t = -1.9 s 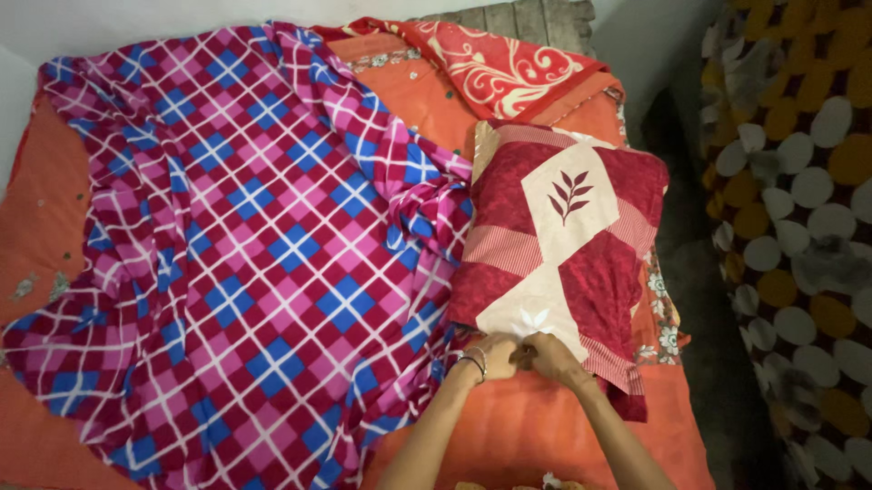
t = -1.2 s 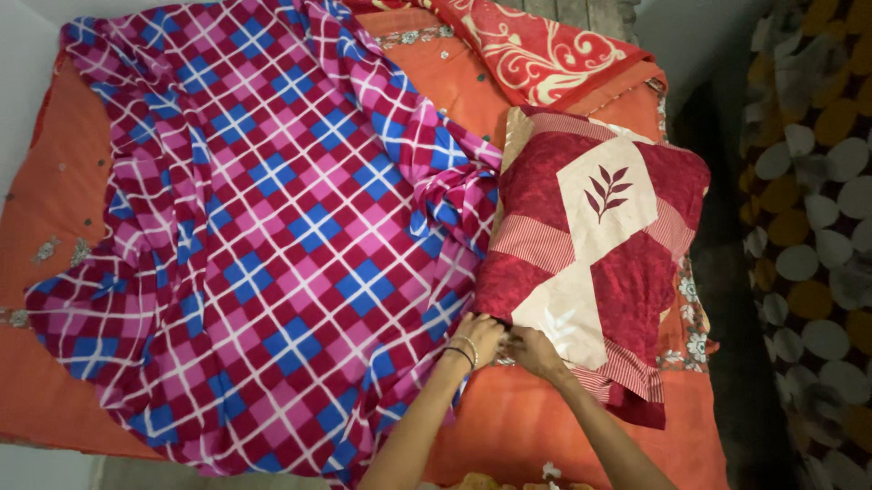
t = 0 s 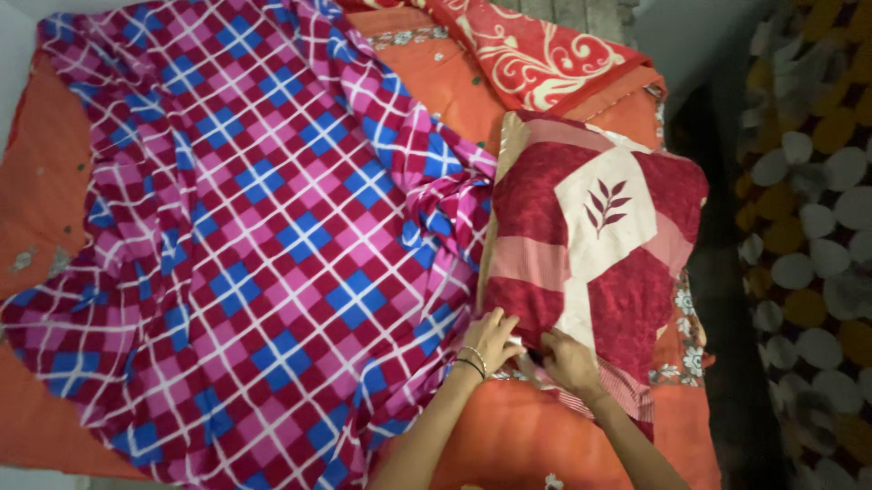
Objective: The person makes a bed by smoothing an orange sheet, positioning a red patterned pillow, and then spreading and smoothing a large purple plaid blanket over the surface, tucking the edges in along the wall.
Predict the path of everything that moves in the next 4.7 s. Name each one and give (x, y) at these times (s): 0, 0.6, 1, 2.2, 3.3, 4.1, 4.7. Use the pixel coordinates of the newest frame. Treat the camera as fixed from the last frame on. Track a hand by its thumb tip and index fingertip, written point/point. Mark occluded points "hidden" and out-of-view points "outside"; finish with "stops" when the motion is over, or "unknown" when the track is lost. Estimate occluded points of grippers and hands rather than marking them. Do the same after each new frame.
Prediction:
left hand: (521, 349)/(513, 321) (540, 324)/(542, 320) (542, 361)/(537, 358) (573, 199)/(563, 167) (578, 288)/(570, 254) (542, 254)/(511, 225) (541, 222)/(521, 214)
right hand: (549, 357)/(546, 348) (595, 356)/(590, 344) (585, 379)/(589, 382) (599, 190)/(622, 170) (583, 283)/(617, 262) (624, 279)/(667, 274) (630, 265)/(649, 260)

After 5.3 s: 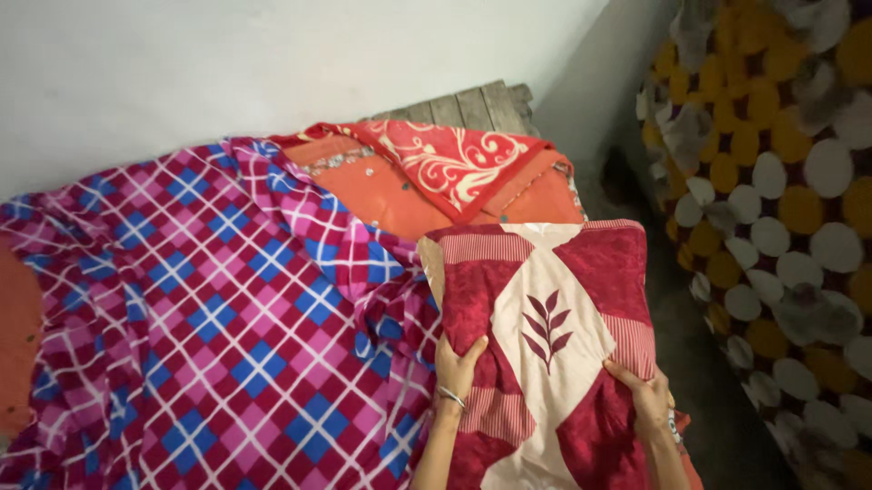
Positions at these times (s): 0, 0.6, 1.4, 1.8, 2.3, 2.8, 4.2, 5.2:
red and cream leaf-pattern pillow: (545, 361) outside outside hidden hidden hidden hidden hidden
left hand: (485, 338)/(464, 318) (595, 461)/(552, 406) outside outside unknown
right hand: (608, 366)/(616, 353) outside/(817, 488) outside unknown

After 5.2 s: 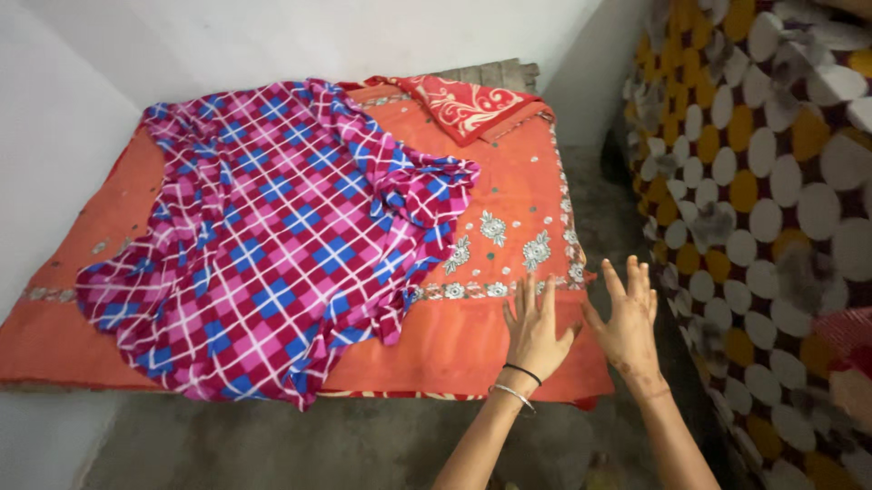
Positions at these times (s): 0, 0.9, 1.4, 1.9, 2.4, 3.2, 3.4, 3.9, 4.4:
red blanket with cream swirls: (463, 105) (463, 105) (463, 105) (463, 105) (463, 105) (463, 105) (463, 105) (463, 83) (459, 82)
left hand: (580, 327)/(548, 274) (551, 247)/(511, 219) (528, 226)/(489, 203) (546, 183)/(506, 174) (543, 156)/(506, 147) (533, 116)/(498, 107) (536, 97)/(504, 91) (502, 119)/(477, 122) (465, 125)/(448, 149)
right hand: (584, 303)/(610, 259) (541, 235)/(539, 190) (514, 217)/(510, 176) (533, 173)/(519, 138) (527, 157)/(513, 124) (516, 126)/(502, 98) (520, 112)/(503, 91) (507, 109)/(491, 93) (500, 112)/(484, 103)

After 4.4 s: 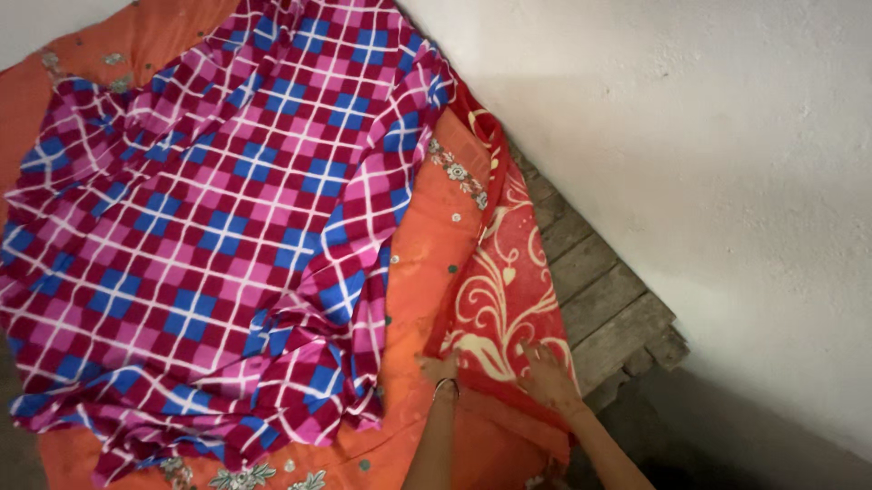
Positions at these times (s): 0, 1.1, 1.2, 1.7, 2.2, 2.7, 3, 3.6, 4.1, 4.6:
red blanket with cream swirls: (507, 302) (622, 269) (629, 274) (636, 229) (636, 229) (658, 216) (674, 221) (705, 214) (674, 213) (650, 192)
orange embroidered sheet: (409, 354) (409, 354) (409, 354) (414, 383) (443, 346) (453, 347) (456, 345) (460, 336) stops
left hand: (466, 341)/(425, 334) (623, 360)/(604, 351) (587, 347)/(566, 330) (480, 364)/(444, 352) (632, 369)/(610, 327) (637, 369)/(621, 349) (630, 356)/(621, 332) (656, 326)/(654, 282) (638, 307)/(633, 309) (634, 319)/(631, 294)
right hand: (520, 380)/(527, 340) (672, 325)/(660, 291) (678, 335)/(656, 295) (572, 364)/(558, 324) (612, 337)/(623, 314) (654, 346)/(662, 326) (665, 335)/(672, 326) (661, 349)/(658, 328) (647, 331)/(656, 298) (662, 312)/(668, 310)

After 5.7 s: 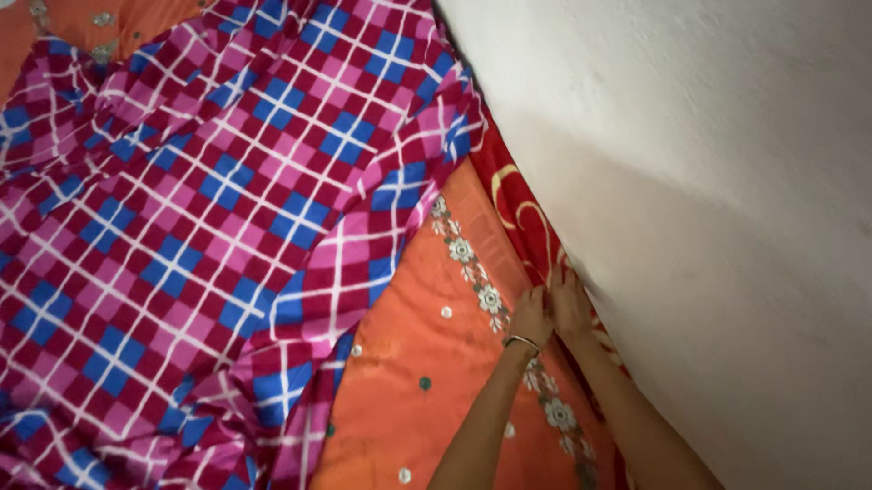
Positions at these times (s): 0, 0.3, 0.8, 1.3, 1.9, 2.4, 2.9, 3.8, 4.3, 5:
red blanket with cream swirls: (534, 238) (521, 216) (510, 195) (497, 176) (518, 197) (532, 230) (543, 259) (542, 267) stops
orange embroidered sheet: (422, 374) (422, 365) (417, 352) (419, 347) (418, 357) (423, 366) (419, 372) (422, 377) stops
left hand: (547, 312)/(545, 291) (533, 292)/(530, 262) (504, 232)/(519, 197) (521, 203)/(495, 194) (519, 252)/(518, 229) (552, 329)/(549, 293) (565, 346)/(552, 319) (550, 350)/(551, 345) (569, 350)/(564, 346) (566, 337)/(557, 337)
right hand: (555, 292)/(560, 266) (534, 260)/(552, 235) (529, 254)/(538, 249) (503, 251)/(506, 242) (543, 252)/(550, 230) (560, 321)/(573, 312) (578, 327)/(568, 337) (564, 348)/(574, 339) (569, 356)/(561, 351) (567, 365)/(564, 351)

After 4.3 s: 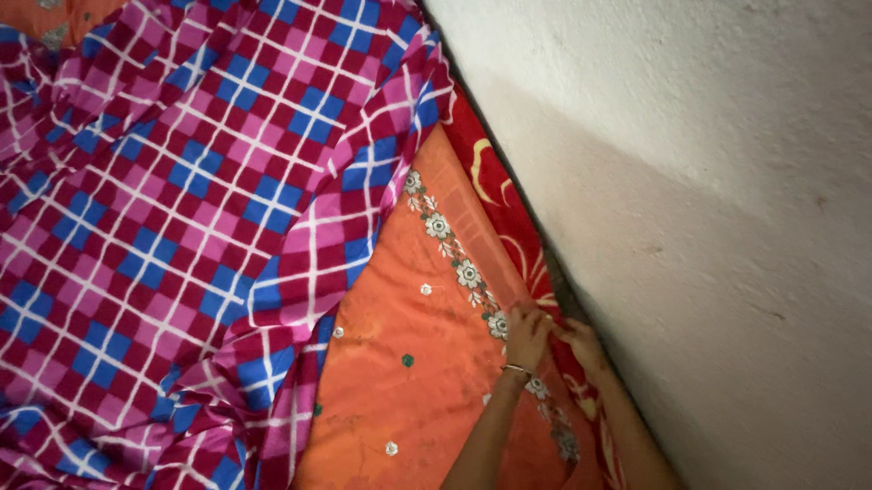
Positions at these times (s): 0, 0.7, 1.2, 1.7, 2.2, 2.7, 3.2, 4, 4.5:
red blanket with cream swirls: (520, 245) (516, 241) (514, 244) (528, 250) (538, 263) (546, 277) (570, 322) (573, 329) (551, 280)
orange embroidered sheet: (409, 357) (407, 357) (406, 360) (405, 356) (408, 360) (411, 373) (415, 406) (417, 431) (402, 438)
left hand: (548, 321)/(544, 316) (545, 308)/(537, 309) (541, 298)/(535, 309) (553, 310)/(549, 304) (567, 370)/(560, 326) (589, 405)/(572, 362) (611, 465)/(608, 418) outside/(623, 489) outside/(564, 463)
right hand: (550, 327)/(542, 321) (548, 335)/(545, 321) (541, 316)/(537, 318) (566, 315)/(572, 316) (575, 325)/(586, 323) (596, 378)/(615, 363) (622, 417)/(643, 401) outside (610, 488)/(613, 469)

